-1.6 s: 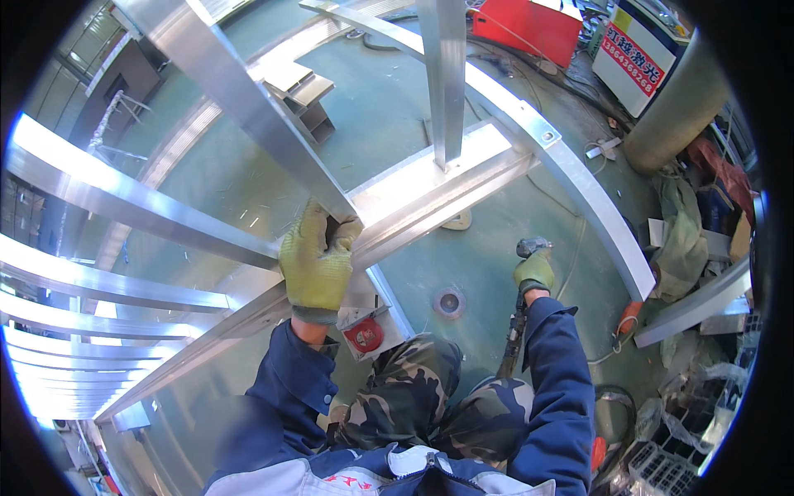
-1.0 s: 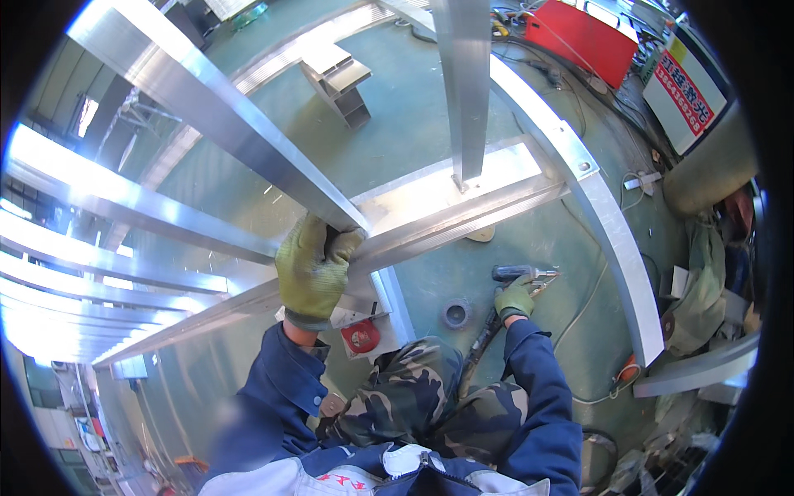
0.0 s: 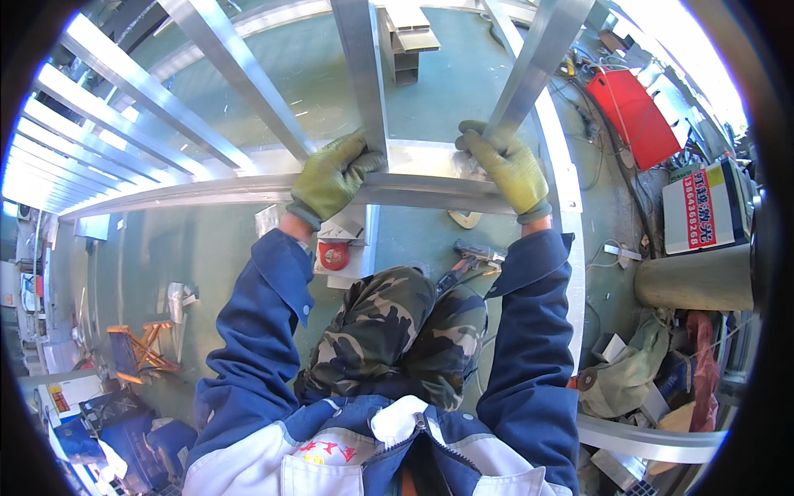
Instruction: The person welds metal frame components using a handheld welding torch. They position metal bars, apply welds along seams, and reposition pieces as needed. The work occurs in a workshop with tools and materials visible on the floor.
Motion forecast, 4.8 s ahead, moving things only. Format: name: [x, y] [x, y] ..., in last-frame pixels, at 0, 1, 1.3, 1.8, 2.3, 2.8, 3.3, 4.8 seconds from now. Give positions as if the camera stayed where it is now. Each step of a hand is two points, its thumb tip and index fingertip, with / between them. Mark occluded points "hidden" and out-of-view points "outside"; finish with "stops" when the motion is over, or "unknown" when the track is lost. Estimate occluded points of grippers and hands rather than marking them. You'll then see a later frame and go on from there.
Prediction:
square aluminium bar: [362, 68] [403, 62] [402, 70] [405, 106] [423, 93] [442, 80] [463, 66] [421, 113]
left hand: [374, 161]/[376, 136] [382, 163]/[384, 130] [371, 164]/[380, 147] [382, 163]/[386, 154] [386, 161]/[392, 147] [398, 154]/[399, 140] [406, 163]/[402, 150] [389, 152]/[395, 142]
right hand: [469, 139]/[465, 131] [428, 131]/[434, 98] [360, 156]/[357, 134] [361, 151]/[362, 134] [360, 142]/[359, 137] [375, 133]/[376, 132] [382, 136]/[384, 114] [375, 120]/[380, 123]

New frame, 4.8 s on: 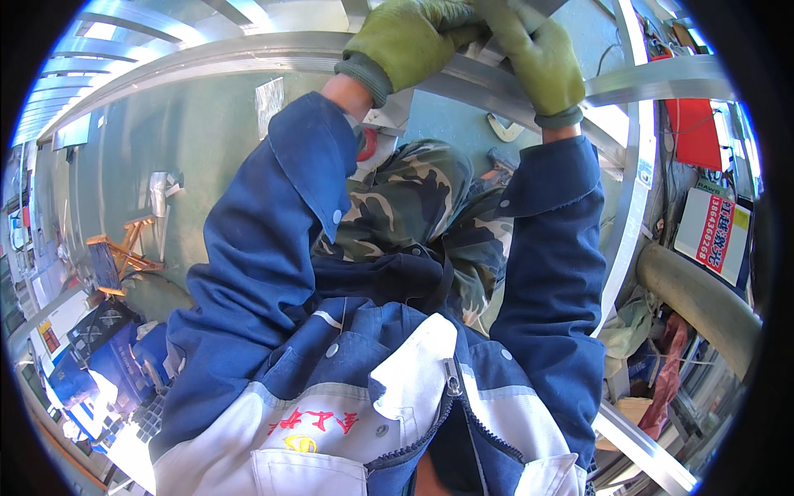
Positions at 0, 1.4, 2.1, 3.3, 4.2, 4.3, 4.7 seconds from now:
square aluminium bar: [536, 10] outside outside hidden hidden outside outside
left hand: [475, 35]/[484, 27] [478, 56]/[488, 26] [484, 58]/[493, 26] [483, 62]/[487, 29] [479, 57]/[487, 30] [474, 56]/[488, 31] [465, 50]/[488, 32]
right hand: outside [502, 10]/outside [513, 13]/outside [508, 61]/[507, 45] [510, 59]/[509, 43] [515, 61]/[513, 40] [526, 61]/[518, 38]

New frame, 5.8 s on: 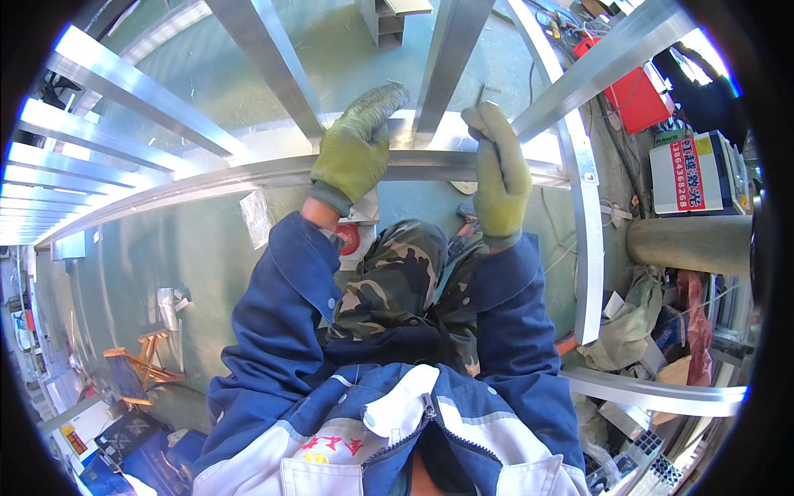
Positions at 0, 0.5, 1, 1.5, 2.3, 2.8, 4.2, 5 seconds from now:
handheld welding torch: [469, 216] [469, 216] [469, 216] [469, 216] [469, 216] [490, 219] [685, 331] hidden
left hand: [381, 125]/[402, 97] [382, 127]/[400, 99] [398, 121]/[412, 98] [406, 128]/[416, 111] [380, 138]/[384, 128] [390, 143]/[395, 134] [430, 458]/[435, 439] [460, 475]/[454, 447]
right hand: [490, 145]/[486, 109] [537, 230]/[533, 217] [501, 206]/[498, 189] [496, 208]/[493, 188] [427, 261]/[454, 259] [448, 239]/[480, 250] [478, 382]/[459, 354] [506, 318]/[486, 303]

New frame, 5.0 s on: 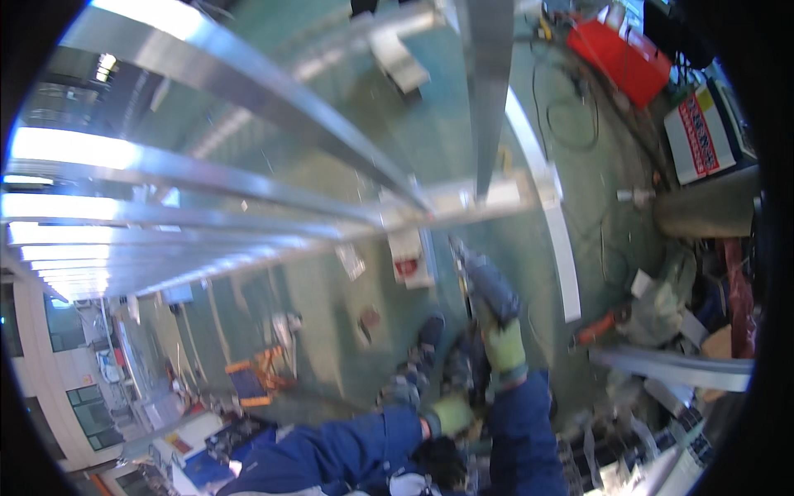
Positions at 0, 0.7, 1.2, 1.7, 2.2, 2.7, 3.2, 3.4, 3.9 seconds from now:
handheld welding torch: [491, 291] [478, 222] [473, 218] [471, 218] [472, 221] [470, 222] [470, 227] [469, 230] [443, 264]
square aluminium bar: [261, 89] [333, 141] [336, 143] [337, 144] [341, 145] [339, 140] [343, 138] [345, 137] [458, 154]
left hand: [487, 417]/[488, 400] [417, 196]/[390, 166] [406, 192]/[396, 168] [403, 192]/[398, 177] [405, 190]/[401, 174] [405, 188]/[400, 175] [401, 187]/[400, 173] [402, 186]/[401, 171] [416, 290]/[411, 271]
right hand: [479, 304]/[474, 296] [484, 255]/[477, 256] [481, 249]/[474, 252] [481, 250]/[474, 255] [477, 254]/[471, 256] [477, 254]/[471, 258] [477, 260]/[472, 264] [478, 262]/[473, 264] [463, 305]/[465, 299]

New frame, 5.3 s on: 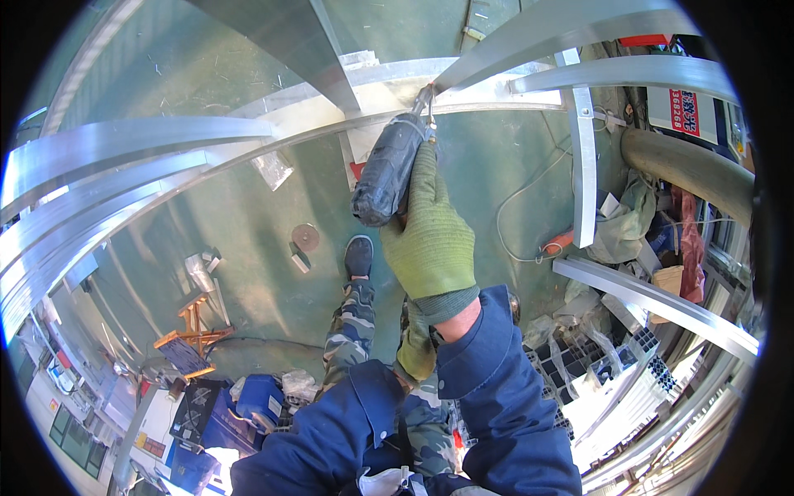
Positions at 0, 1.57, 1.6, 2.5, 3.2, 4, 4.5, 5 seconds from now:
handheld welding torch: [390, 171] [396, 176] [395, 176] [397, 268] [363, 318] [368, 301] [389, 242] [397, 223]
left hand: [445, 317]/[453, 300] [460, 348]/[436, 312] [461, 351]/[437, 312] [467, 386]/[468, 356] [456, 409]/[463, 388] [259, 234]/[247, 205] [262, 128]/[261, 103] [261, 108]/[264, 91]
right hand: [391, 213]/[433, 141] [395, 220]/[442, 145] [395, 221]/[441, 146] [392, 310]/[418, 240] [356, 356]/[374, 292] [356, 324]/[365, 303] [393, 263]/[382, 244] [397, 252]/[396, 218]

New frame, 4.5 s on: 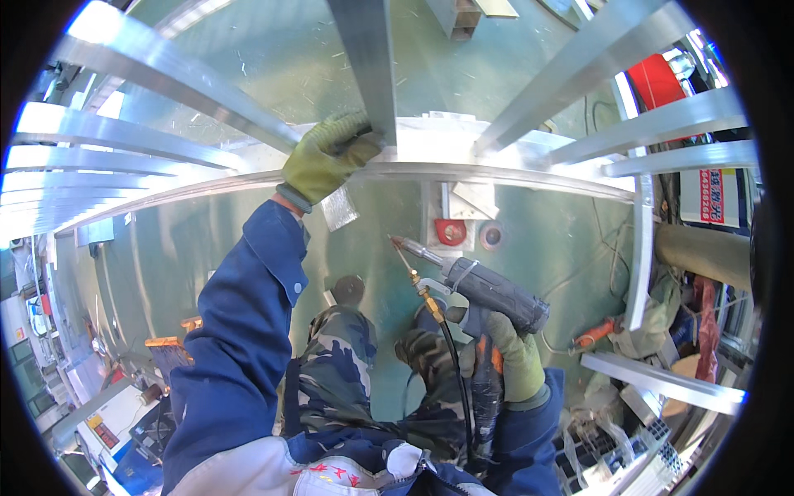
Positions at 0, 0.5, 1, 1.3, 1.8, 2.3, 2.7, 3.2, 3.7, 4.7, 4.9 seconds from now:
handheld welding torch: [490, 295] [492, 281] [499, 282] [528, 284] [542, 251] [525, 261] [486, 257] [491, 243] [446, 221] [405, 198] [411, 199]
left hand: [376, 146]/[379, 122] [389, 123]/[392, 109] [394, 121]/[398, 112] [407, 124]/[410, 108] [407, 126]/[411, 105] [353, 162]/[355, 132] [311, 124]/[313, 101] [319, 119]/[319, 100] [318, 129]/[319, 106] [309, 129]/[314, 116] [313, 131]/[311, 106]
right hand: [496, 316]/[476, 298] [491, 309]/[485, 277] [496, 305]/[494, 278] [530, 307]/[526, 276] [546, 278]/[533, 251] [517, 303]/[521, 271] [485, 294]/[487, 258] [480, 295]/[499, 257] [459, 290]/[451, 243] [408, 232]/[402, 215] [414, 230]/[406, 218]

